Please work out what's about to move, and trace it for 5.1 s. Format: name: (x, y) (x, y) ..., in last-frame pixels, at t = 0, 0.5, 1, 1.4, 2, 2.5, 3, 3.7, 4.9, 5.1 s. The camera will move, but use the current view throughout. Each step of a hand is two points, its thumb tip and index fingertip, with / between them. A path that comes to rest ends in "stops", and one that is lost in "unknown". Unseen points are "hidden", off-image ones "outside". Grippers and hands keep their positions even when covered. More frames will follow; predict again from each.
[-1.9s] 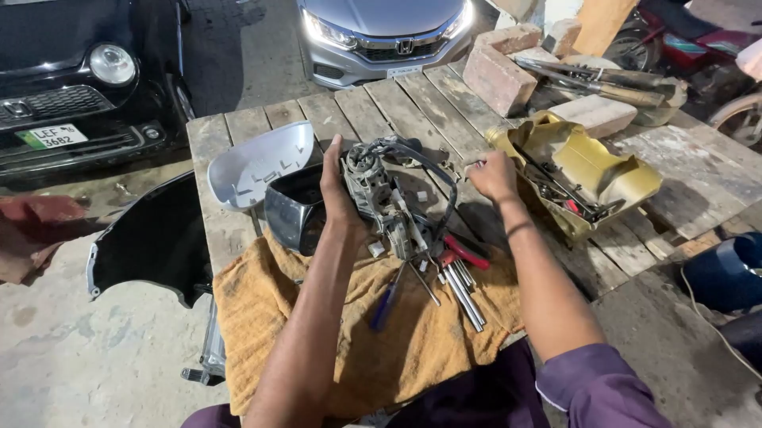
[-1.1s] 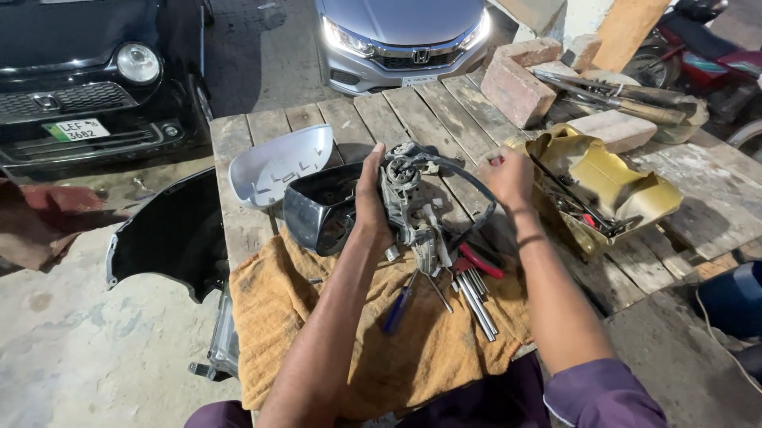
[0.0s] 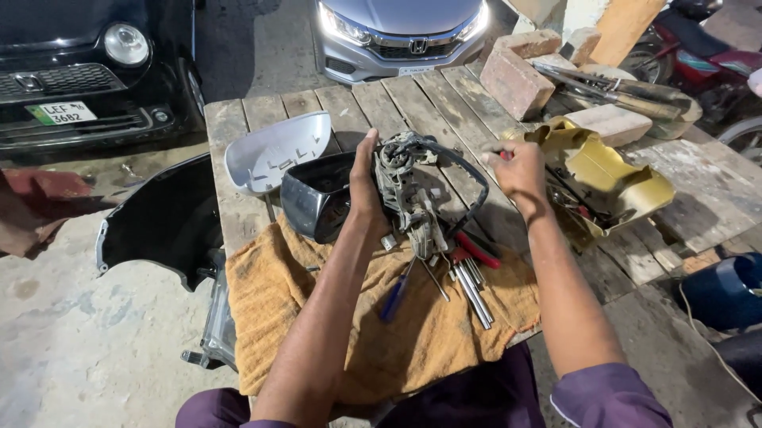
grey side-mirror mechanism with black cable: (407, 193) (409, 194) (409, 195) (411, 194) (413, 199) (412, 199) (410, 199) (415, 215) (414, 206) (413, 204)
red-handled screwdriver: (504, 155) (493, 176) (486, 182) (481, 187) (473, 194) hidden hidden hidden hidden hidden
left hand: (363, 136)/(380, 138) (364, 137)/(383, 140) (364, 138)/(383, 142) (367, 140)/(384, 142) (369, 137)/(389, 142) (379, 138)/(403, 142) (374, 142)/(390, 145) (392, 144)/(414, 153) (385, 140)/(404, 155) (384, 138)/(405, 154)
right hand: (482, 158)/(481, 150) (481, 189)/(485, 186) (472, 189)/(477, 193) (470, 205)/(472, 205) (471, 203)/(476, 203) (472, 206)/(475, 205) (477, 195)/(482, 186) (455, 157)/(460, 157) (432, 202)/(420, 195) (436, 201)/(425, 194)

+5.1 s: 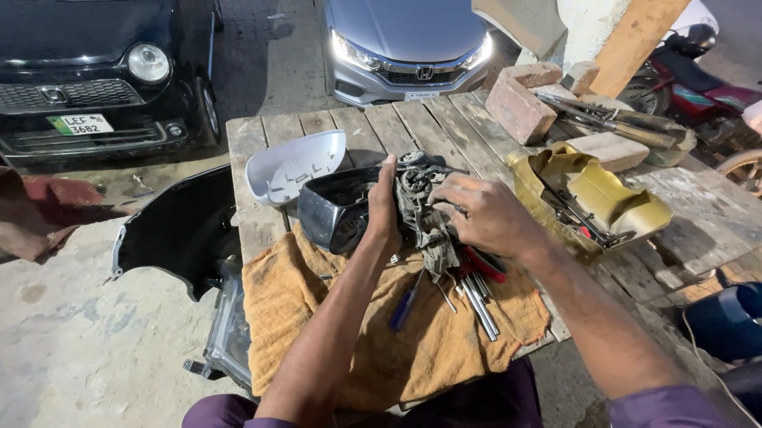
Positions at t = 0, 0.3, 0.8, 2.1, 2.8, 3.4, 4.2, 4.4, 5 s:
red-handled screwdriver: hidden hidden hidden (481, 180) (476, 172) (472, 184) (468, 189) (466, 190) (464, 182)
left hand: (398, 153)/(415, 168) (398, 150)/(411, 163) (380, 163)/(394, 173) (386, 176)/(393, 179) (386, 172)/(396, 178) (382, 170)/(398, 179) (376, 174)/(393, 182) (383, 176)/(396, 182) (387, 174)/(401, 181)
right hand: (444, 212)/(434, 204) (440, 203)/(429, 195) (424, 208)/(425, 197) (489, 156)/(484, 146) (473, 164)/(483, 119) (467, 178)/(481, 142) (469, 188)/(482, 134) (461, 188)/(488, 133) (462, 186)/(480, 130)

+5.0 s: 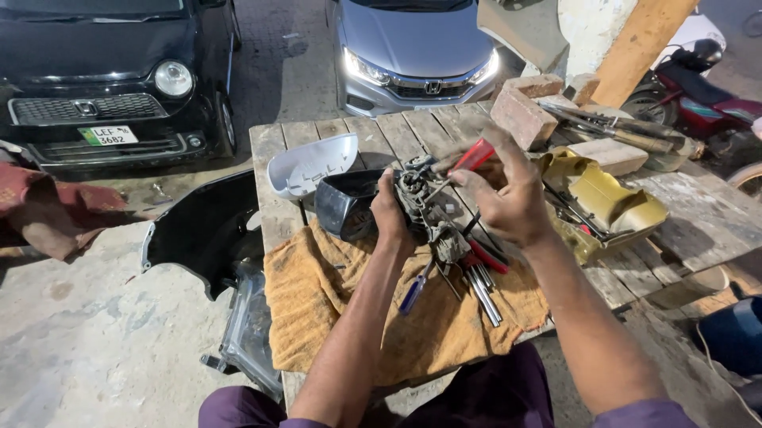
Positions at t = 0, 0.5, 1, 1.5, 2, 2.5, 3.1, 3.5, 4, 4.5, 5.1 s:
grey side-mirror mechanism with black cable: (430, 216) (429, 217) (429, 218) (428, 218) (429, 219) (428, 220) (431, 222) (430, 223) (433, 227) (418, 213) (411, 223)
red-handled screwdriver: (460, 169) (462, 181) (464, 180) (464, 181) (464, 182) (465, 184) (472, 188) (472, 189) (477, 192) (488, 199) (482, 224)
left hand: (394, 170)/(407, 178) (394, 168)/(409, 175) (392, 173)/(406, 180) (397, 174)/(401, 174) (397, 173)/(403, 175) (394, 175)/(406, 179) (403, 175)/(418, 185) (398, 179)/(412, 191) (402, 177)/(415, 189) (398, 159)/(402, 189) (400, 174)/(397, 201)
right hand: (458, 172)/(472, 123) (454, 179)/(470, 141) (459, 182)/(470, 145) (460, 173)/(487, 138) (467, 178)/(486, 144) (464, 182)/(476, 135) (476, 187)/(483, 168) (469, 186)/(477, 167) (469, 187)/(486, 156) (492, 212)/(495, 197) (472, 235)/(471, 226)

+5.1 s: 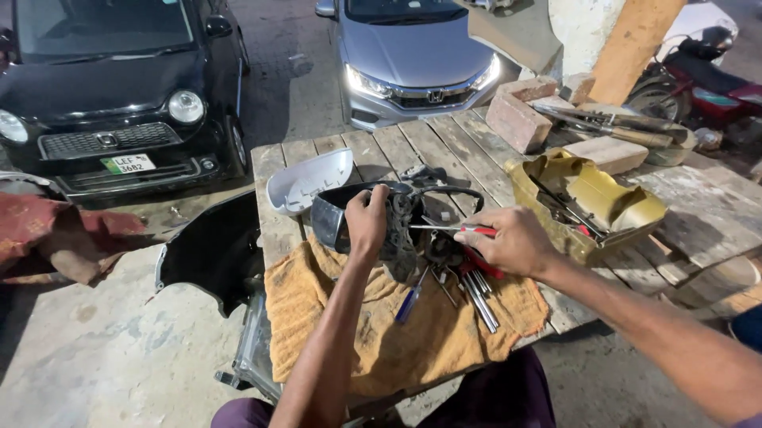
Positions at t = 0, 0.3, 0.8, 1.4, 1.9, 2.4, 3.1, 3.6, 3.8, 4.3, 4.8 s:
grey side-mirror mechanism with black cable: (400, 233) (396, 235) (395, 239) (397, 240) (407, 243) (411, 245) (409, 244) (407, 244) (407, 247) (403, 244) (410, 248)
red-handled screwdriver: (469, 229) (458, 230) (459, 234) (460, 233) (464, 239) (466, 246) (467, 245) (462, 243) (464, 247) (467, 250) (471, 255)
left hand: (386, 186)/(385, 211) (387, 188)/(383, 213) (384, 192)/(381, 219) (391, 196)/(385, 219) (405, 198)/(397, 219) (407, 202)/(399, 220) (405, 199)/(398, 217) (408, 200)/(400, 219) (407, 202)/(401, 219) (400, 200)/(395, 218) (415, 207)/(407, 220)
right hand: (460, 242)/(459, 232) (457, 239)/(465, 228) (461, 241)/(469, 231) (459, 238)/(464, 227) (458, 250)/(459, 242) (456, 255)/(453, 247) (457, 251)/(452, 245) (474, 253)/(462, 242) (463, 256)/(461, 249) (465, 259)/(477, 247) (464, 261)/(475, 266)

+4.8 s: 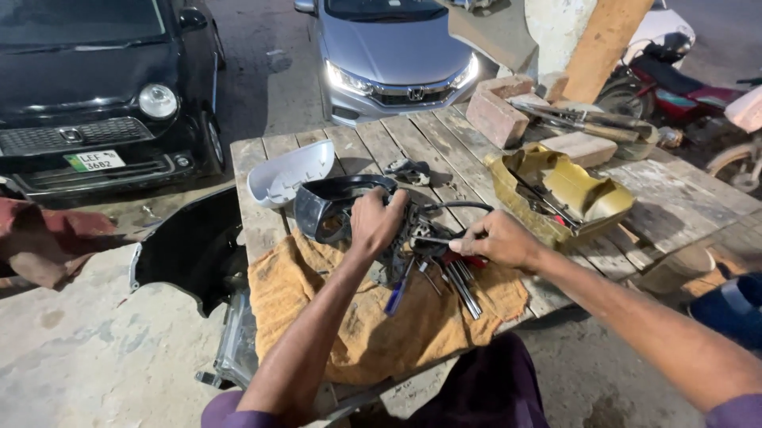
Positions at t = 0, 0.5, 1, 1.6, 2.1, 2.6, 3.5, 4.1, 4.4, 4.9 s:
grey side-mirror mechanism with black cable: (398, 238) (397, 241) (386, 238) (384, 235) (383, 235) (383, 238) (385, 237) (382, 235) (381, 239) (382, 243)
red-handled screwdriver: (457, 244) (460, 247) (449, 246) (443, 247) (441, 246) (439, 248) (440, 249) (446, 251) (448, 229) (424, 238)
left hand: (403, 197)/(394, 211) (401, 196)/(394, 211) (391, 195)/(386, 209) (385, 192)/(379, 211) (386, 195)/(379, 213) (383, 195)/(379, 212) (388, 195)/(383, 212) (380, 188)/(380, 208) (363, 191)/(375, 210) (362, 194)/(373, 217)
right hand: (450, 249)/(461, 255) (457, 253)/(466, 245) (440, 246)/(451, 256) (439, 255)/(436, 247) (439, 259)/(438, 247) (436, 255)/(430, 244) (438, 255)/(434, 250) (444, 267)/(438, 256) (451, 241)/(448, 230) (428, 250)/(422, 240)

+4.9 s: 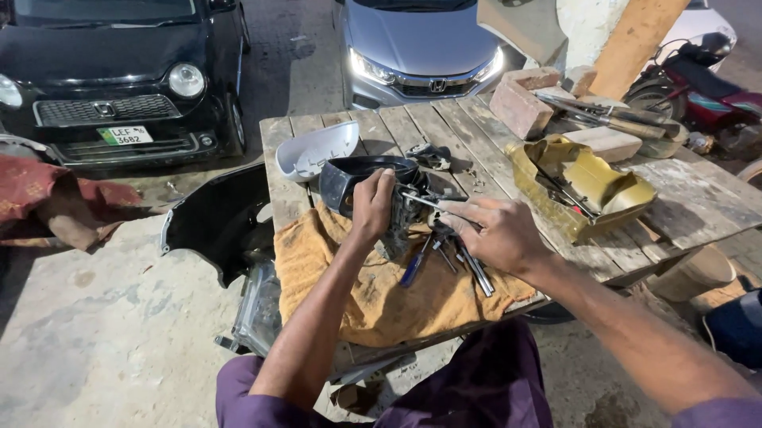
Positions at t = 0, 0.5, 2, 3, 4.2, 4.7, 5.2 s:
grey side-mirror mechanism with black cable: (401, 216) (400, 217) (406, 214) (431, 198) (407, 186) (399, 200) (408, 188)
red-handled screwdriver: (443, 210) (438, 210) (447, 200) (482, 199) (427, 212) (422, 226) (428, 215)
left hand: (385, 168)/(394, 192) (386, 171)/(394, 193) (391, 175)/(395, 193) (440, 186)/(431, 184) unknown
right hand: (446, 222)/(441, 212) (439, 220)/(436, 215) (442, 204)/(439, 196) (432, 161)/(452, 189) (418, 182)/(421, 181) (406, 189)/(413, 195) (414, 176)/(422, 186)

